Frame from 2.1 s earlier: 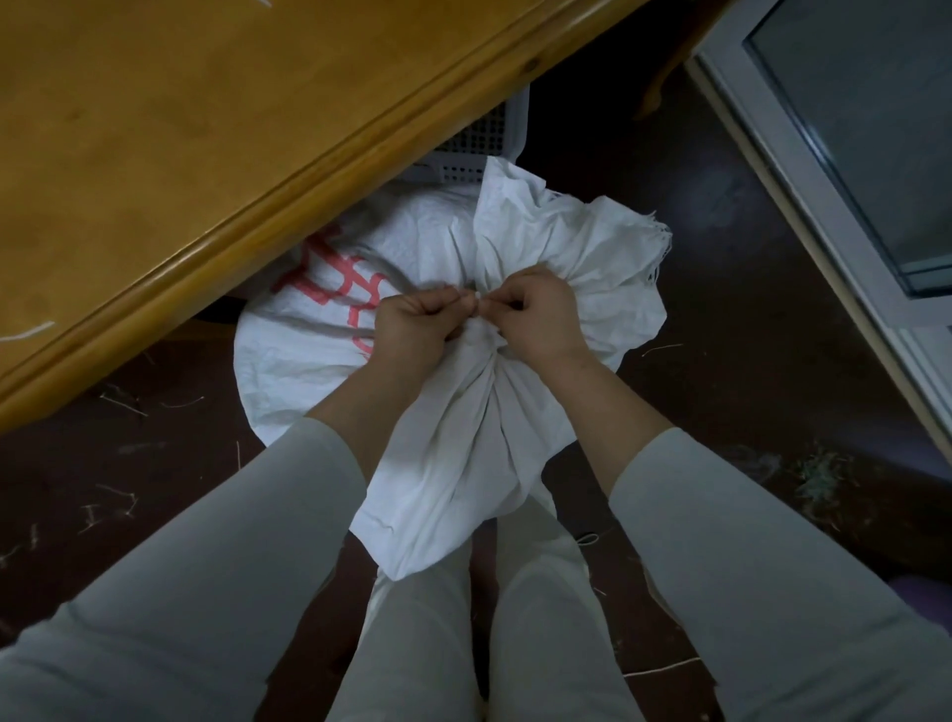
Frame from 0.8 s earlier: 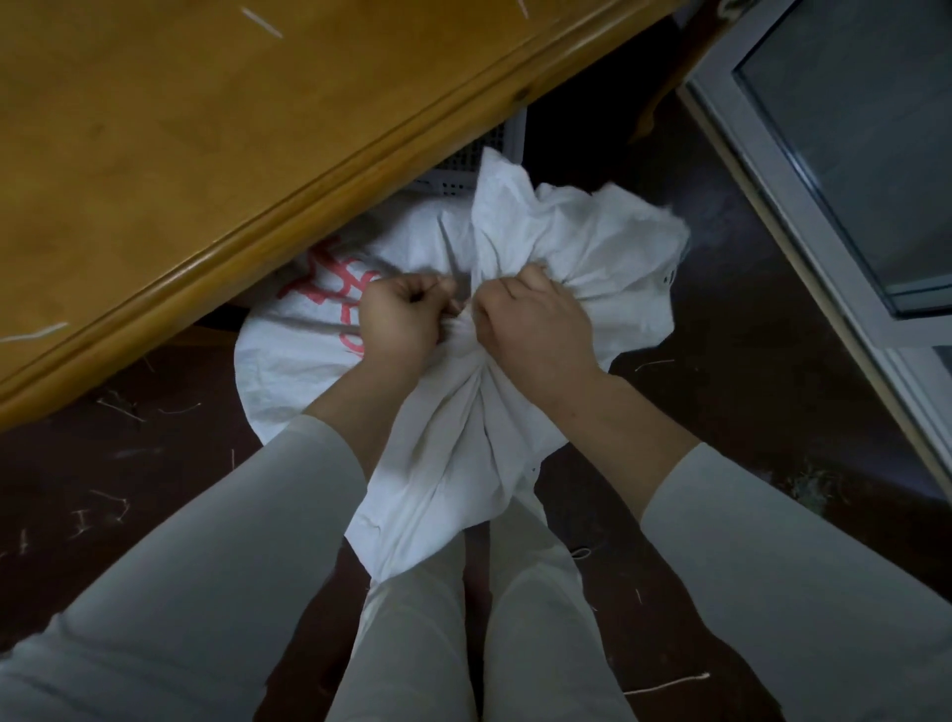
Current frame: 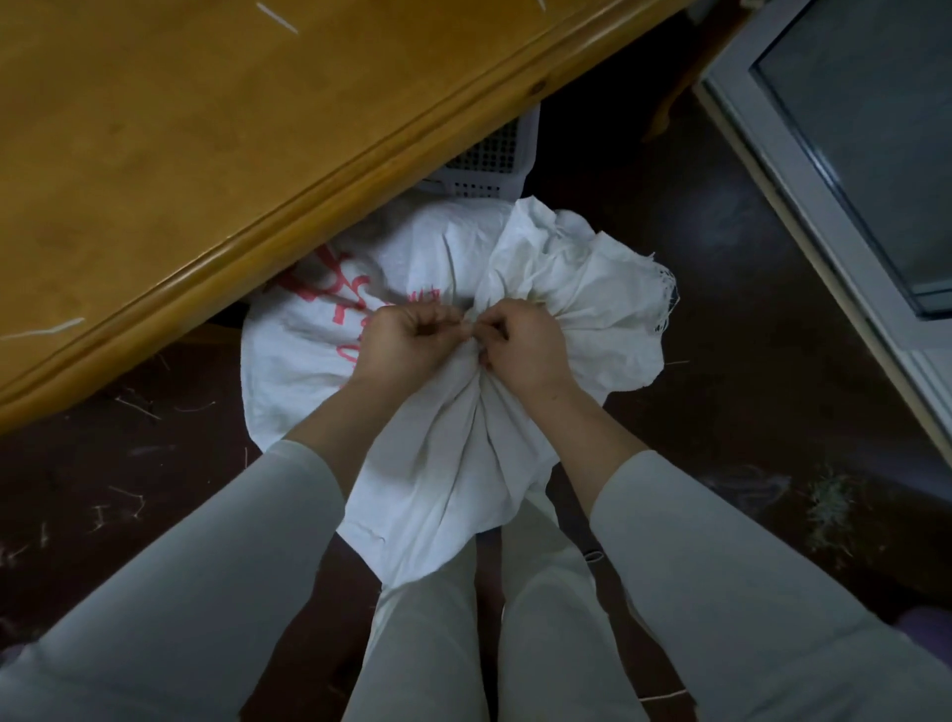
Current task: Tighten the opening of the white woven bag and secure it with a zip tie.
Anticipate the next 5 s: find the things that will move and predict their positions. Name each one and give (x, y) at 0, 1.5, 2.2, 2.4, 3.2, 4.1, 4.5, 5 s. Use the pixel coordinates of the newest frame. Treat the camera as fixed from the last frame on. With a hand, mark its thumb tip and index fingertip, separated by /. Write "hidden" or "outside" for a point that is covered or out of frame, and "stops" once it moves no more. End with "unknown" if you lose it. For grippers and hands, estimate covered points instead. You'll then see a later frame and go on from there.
white woven bag with red print: (446, 372) (451, 356) (446, 353) (449, 353) (461, 363) (468, 366) (469, 373) (468, 379)
white zip tie: (470, 323) (482, 299) (480, 299) (483, 301) (490, 313) (501, 312) (497, 327) (481, 325)
left hand: (463, 329)/(459, 316) (469, 303)/(472, 285) (478, 308)/(479, 286) (481, 312)/(481, 289) (489, 314)/(486, 301) (494, 313)/(500, 304) (475, 328)/(479, 328) (478, 331)/(476, 336)
right hand: (481, 321)/(477, 327) (486, 302)/(484, 305) (490, 300)/(485, 302) (492, 304)/(487, 307) (505, 325)/(492, 312) (512, 308)/(507, 311) (519, 298)/(512, 305) (483, 311)/(481, 315)

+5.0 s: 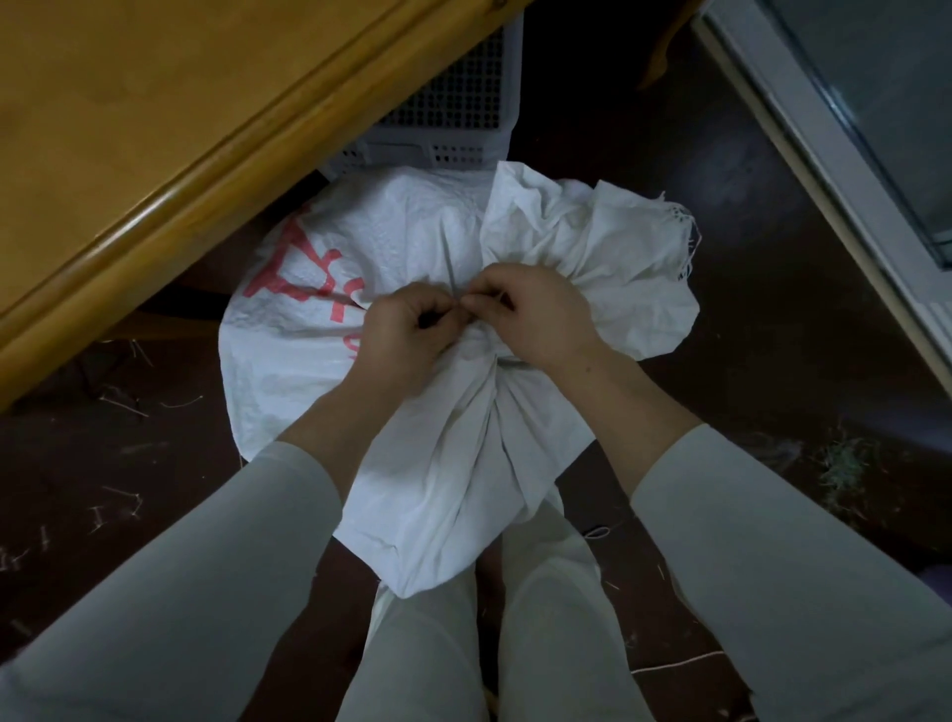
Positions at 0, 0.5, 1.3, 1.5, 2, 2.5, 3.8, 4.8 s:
white woven bag with red print: (449, 365) (432, 352) (442, 371) (447, 375) (447, 384) (414, 359) (420, 345) (422, 349)
white zip tie: (461, 302) (451, 286) (463, 305) (478, 321) (484, 323) (437, 291) (431, 283) (438, 276)
left hand: (458, 310)/(456, 315) (451, 295)/(450, 298) (470, 310)/(462, 322) (464, 318)/(473, 309) (471, 335)/(475, 323) (437, 295)/(439, 301) (421, 278)/(436, 276) (429, 265)/(435, 275)
right hand: (461, 287)/(460, 291) (455, 271)/(460, 281) (449, 303)/(472, 312) (475, 336)/(478, 332) (488, 338)/(479, 344) (454, 302)/(434, 305) (489, 343)/(469, 317) (457, 307)/(447, 285)

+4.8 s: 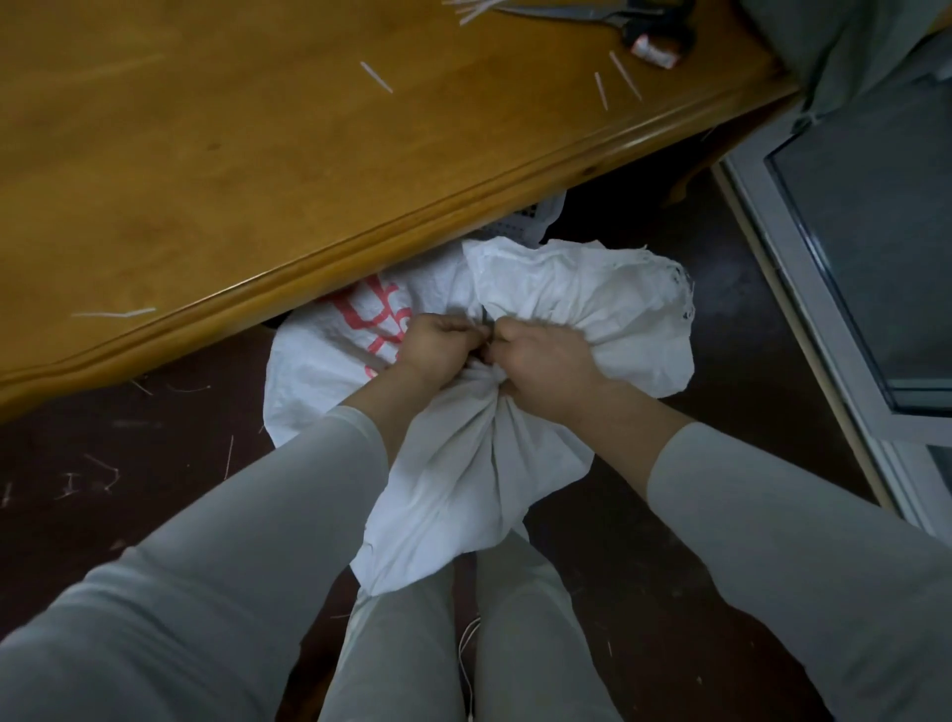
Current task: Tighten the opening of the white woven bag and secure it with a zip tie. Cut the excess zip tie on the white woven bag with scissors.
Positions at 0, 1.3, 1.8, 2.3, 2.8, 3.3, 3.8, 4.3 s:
white woven bag with red print: (464, 395) (420, 372) (420, 370) (427, 368) (428, 363) (430, 366) (418, 377) (442, 385)
white zip tie: (488, 339) (438, 306) (438, 306) (438, 306) (438, 306) (438, 306) (444, 317) (450, 327)
black-handled scissors: (625, 21) (625, 21) (625, 21) (625, 21) (615, 29) (646, 55) (578, 240) (507, 357)
left hand: (486, 331)/(487, 338) (483, 445)/(389, 332) (478, 448)/(431, 327) (488, 461)/(494, 338) (473, 430)/(487, 318) (474, 434)/(485, 315) (491, 452)/(456, 309) (432, 306)/(445, 287)
right hand: (500, 368)/(494, 348) (457, 318)/(460, 296) (471, 322)/(455, 295) (625, 146)/(614, 136) (663, 27)/(657, 9) (658, 71)/(688, 85) (564, 286)/(566, 291) (510, 390)/(521, 403)

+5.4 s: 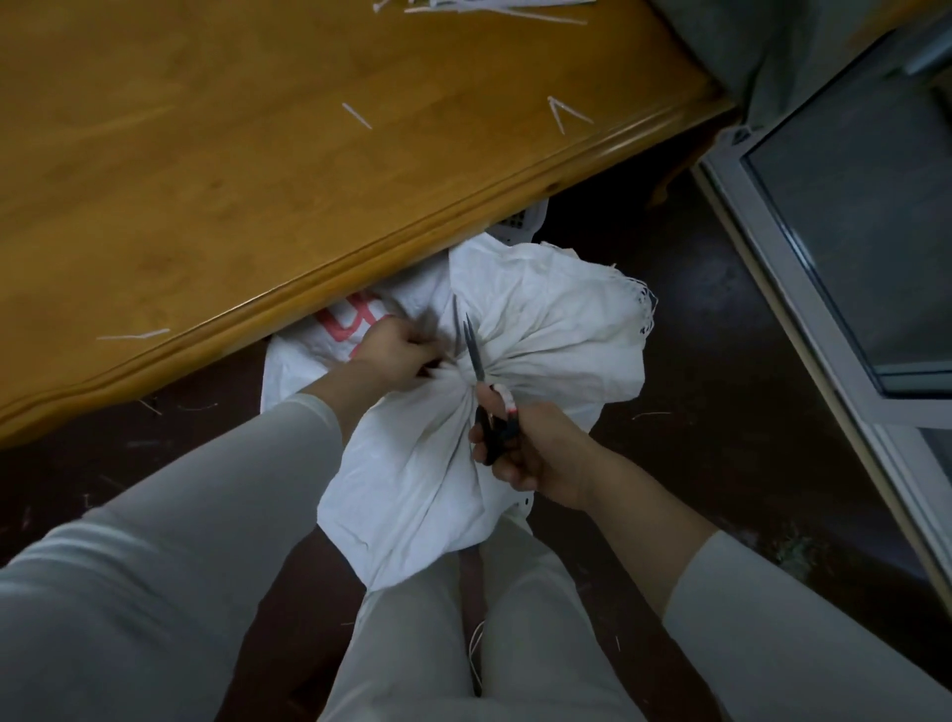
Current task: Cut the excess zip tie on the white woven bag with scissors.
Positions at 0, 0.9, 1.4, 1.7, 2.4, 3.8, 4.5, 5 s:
white woven bag with red print: (446, 395) (433, 398) (433, 396) (438, 399) (442, 397) (430, 413) (428, 391) (417, 391)
white zip tie: (451, 365) (431, 364) (432, 356) (416, 364) stops
black-handled scissors: (485, 390) (458, 391) (458, 392) (458, 405) (445, 117) (449, 97) stops
short white zip tie offcut: hidden hidden hidden (426, 323) (420, 312) (371, 139) stops
left hand: (445, 345)/(434, 356) (427, 334)/(429, 347) (428, 323)/(431, 336) (415, 315)/(418, 330) (406, 299)/(405, 312) (374, 214)/(389, 224) (401, 376)/(364, 328) (420, 504)/(342, 456)
right hand: (470, 388)/(474, 441) (440, 380)/(453, 427) (436, 396)/(450, 424) (430, 411)/(447, 444) (450, 130)/(473, 135) (489, 355)/(472, 327) (505, 443)/(503, 432) (483, 447)/(487, 417)

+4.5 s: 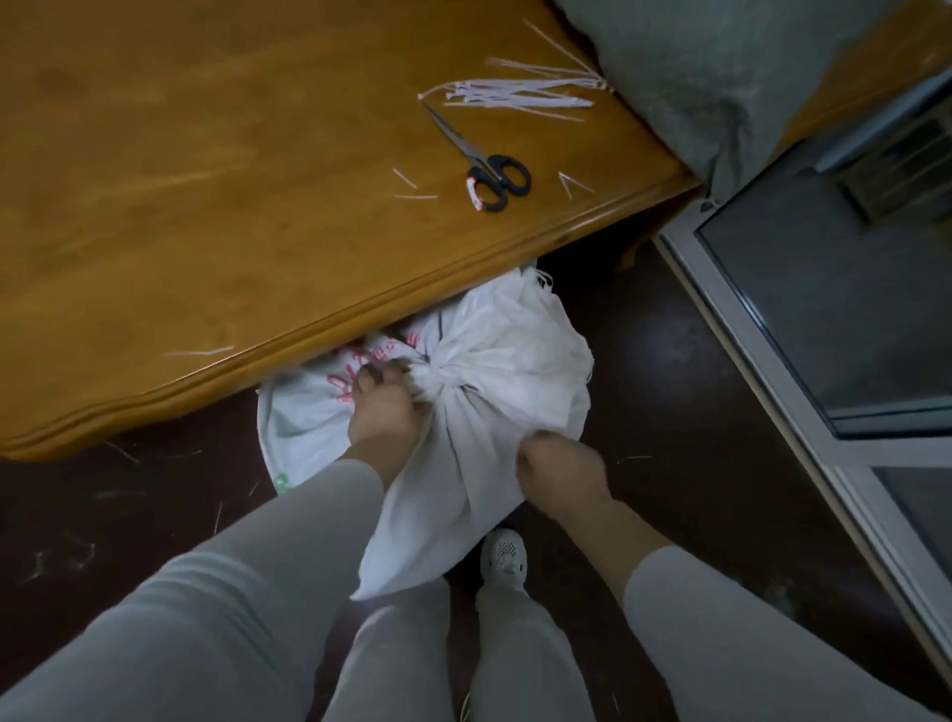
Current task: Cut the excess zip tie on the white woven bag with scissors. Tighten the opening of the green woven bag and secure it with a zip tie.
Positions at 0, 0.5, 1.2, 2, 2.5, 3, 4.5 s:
white woven bag with red print: (446, 417) (434, 418) (416, 452) (412, 507) (656, 444) hidden hidden
white zip tie: (430, 372) (430, 372) (401, 372) (366, 399) hidden hidden hidden
green woven bag: (714, 67) (714, 67) (714, 67) (714, 67) (714, 67) (714, 67) outside
left hand: (424, 400)/(390, 357) (439, 525)/(361, 482) (308, 502)/(308, 490) (363, 433)/(340, 404) (731, 77)/(672, 51) outside unknown
right hand: (524, 460)/(520, 452) (497, 470)/(499, 443) (465, 431)/(465, 432) (478, 420)/(473, 437) (831, 98)/(792, 108) outside unknown

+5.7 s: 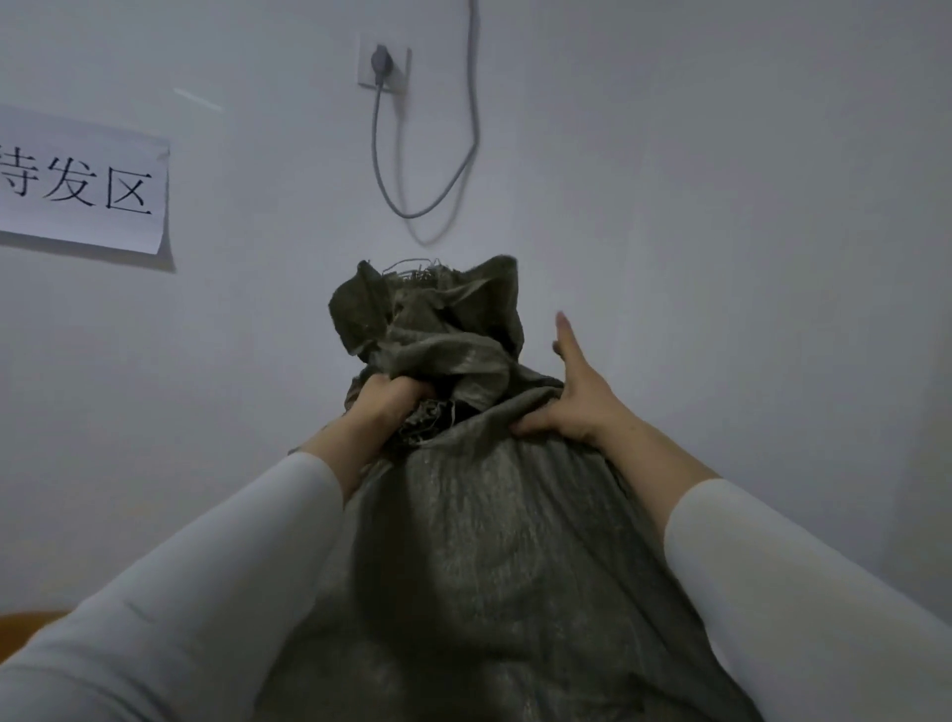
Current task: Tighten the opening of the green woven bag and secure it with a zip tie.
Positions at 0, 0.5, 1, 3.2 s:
green woven bag: (483, 529) (457, 578) (458, 603) (525, 495)
left hand: (432, 388)/(426, 374) (377, 415)/(384, 419) (372, 466)/(333, 409) (293, 367)/(269, 367)
right hand: (508, 426)/(558, 315) (389, 463)/(380, 457) (418, 499)/(422, 493) (650, 210)/(624, 217)

